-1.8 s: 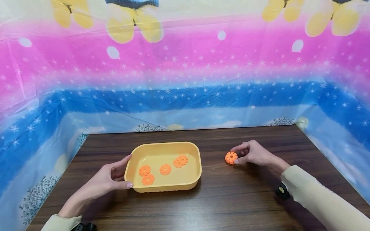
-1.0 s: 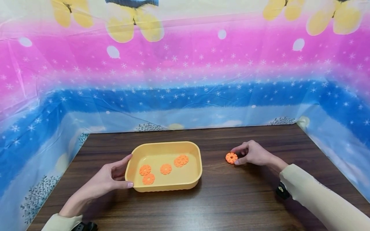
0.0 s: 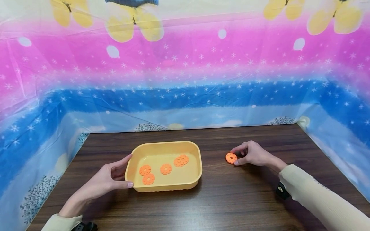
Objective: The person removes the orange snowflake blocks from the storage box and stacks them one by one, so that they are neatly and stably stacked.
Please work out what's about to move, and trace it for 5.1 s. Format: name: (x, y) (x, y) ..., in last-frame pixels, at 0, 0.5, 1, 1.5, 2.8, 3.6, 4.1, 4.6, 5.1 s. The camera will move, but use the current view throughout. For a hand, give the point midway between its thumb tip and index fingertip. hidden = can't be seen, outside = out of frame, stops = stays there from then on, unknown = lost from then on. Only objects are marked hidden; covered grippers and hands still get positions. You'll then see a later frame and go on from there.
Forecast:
right hand: (227, 156) (227, 155) (225, 154) (212, 154) (174, 158) (164, 165) stops

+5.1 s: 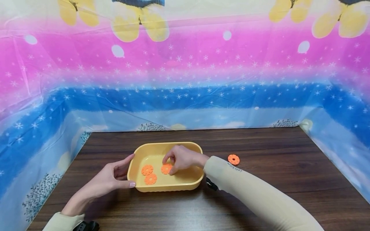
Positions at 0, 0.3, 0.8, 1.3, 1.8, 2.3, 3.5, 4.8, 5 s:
orange snowflake block: (167, 169) (167, 169) (167, 170) (168, 170) (168, 170) (168, 163) (188, 156) (232, 156) (233, 157)
right hand: (164, 167) (165, 166) (165, 168) (166, 169) (166, 169) (166, 162) (185, 153) (227, 154) (228, 155)

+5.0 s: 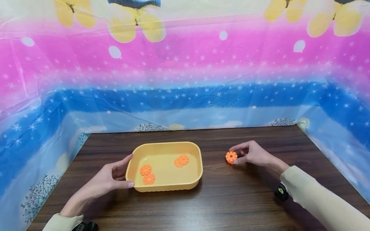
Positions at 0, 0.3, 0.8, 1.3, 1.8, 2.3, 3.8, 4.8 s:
right hand: (226, 155) (227, 155) (226, 156) (226, 156) (226, 156) (227, 156) (187, 153) (171, 159)

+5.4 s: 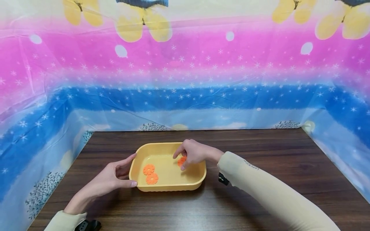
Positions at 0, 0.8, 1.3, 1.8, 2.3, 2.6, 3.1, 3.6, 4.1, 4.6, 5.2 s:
orange snowflake block: (185, 159) hidden hidden (183, 162) (175, 169) (176, 170) (173, 171) (173, 171) (172, 171) (172, 170) (172, 165)
right hand: (175, 162) (177, 162) (176, 163) (182, 160) (171, 169) (172, 167) (171, 168) (171, 168) (170, 170) (169, 169) (169, 163)

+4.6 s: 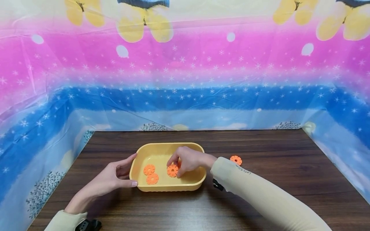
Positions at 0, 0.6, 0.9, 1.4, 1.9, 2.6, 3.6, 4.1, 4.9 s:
orange snowflake block: (172, 170) (172, 165) (176, 162) (190, 157) (208, 154) (231, 155) (236, 159) stops
right hand: (170, 169) (169, 163) (172, 160) (185, 156) (203, 153) (225, 154) (230, 157) stops

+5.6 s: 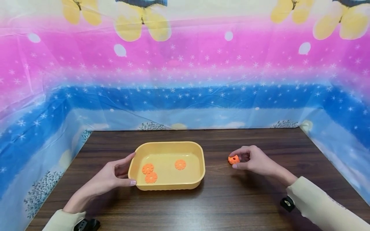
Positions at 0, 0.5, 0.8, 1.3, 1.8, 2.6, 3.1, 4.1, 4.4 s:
orange snowflake block: (180, 165) (180, 165) (180, 165) (180, 165) (180, 165) (179, 165) (171, 169) stops
right hand: (225, 160) (205, 162) (192, 160) (176, 159) (173, 162) (175, 165) (168, 169) stops

